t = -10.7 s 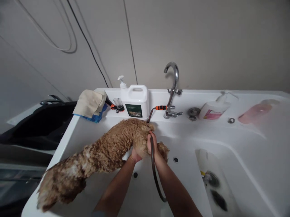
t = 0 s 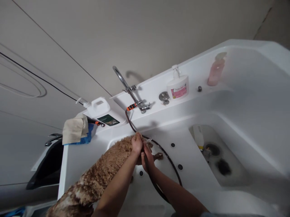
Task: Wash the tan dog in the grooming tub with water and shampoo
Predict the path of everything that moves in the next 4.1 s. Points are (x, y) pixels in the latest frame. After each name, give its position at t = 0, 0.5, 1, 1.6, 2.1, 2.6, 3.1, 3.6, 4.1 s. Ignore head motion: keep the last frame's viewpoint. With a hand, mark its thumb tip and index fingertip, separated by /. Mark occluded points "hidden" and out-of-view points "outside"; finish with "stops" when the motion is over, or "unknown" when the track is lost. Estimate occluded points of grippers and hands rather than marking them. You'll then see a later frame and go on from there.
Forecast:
dark flexible water hose: (172, 163) (175, 165) (182, 157) (188, 150) stops
tan curly-haired dog: (103, 172) (104, 171) (104, 171) (107, 167) (113, 164) (116, 164) (119, 163) (121, 160) (126, 159)
left hand: (140, 131)/(140, 140) (141, 132)/(142, 141) (143, 131)/(142, 141) (141, 126)/(141, 136) (141, 125)/(144, 131) (138, 128)/(141, 137) (138, 135)/(140, 143) (134, 139)/(135, 148) (145, 134)/(147, 142)

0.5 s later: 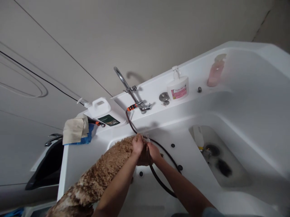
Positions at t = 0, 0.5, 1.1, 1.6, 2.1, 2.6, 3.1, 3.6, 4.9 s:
dark flexible water hose: (175, 164) (182, 157) (188, 149) stops
tan curly-haired dog: (104, 171) (105, 171) (107, 167) (113, 163) (116, 164) (119, 163) (121, 160) (126, 158) (123, 153)
left hand: (141, 132)/(142, 141) (143, 131)/(142, 141) (141, 126)/(141, 136) (141, 125)/(144, 131) (139, 128)/(141, 137) (138, 135)/(140, 143) (134, 139)/(135, 148) (145, 134)/(147, 141) (144, 134)/(146, 140)

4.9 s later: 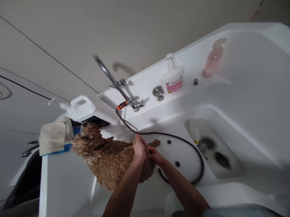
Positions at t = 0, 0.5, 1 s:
dark flexible water hose: (188, 143) (185, 143) (185, 153)
tan curly-haired dog: (114, 160) (107, 171) (101, 174)
left hand: (137, 134)/(140, 141) (135, 141)/(139, 152) (133, 143)/(135, 157)

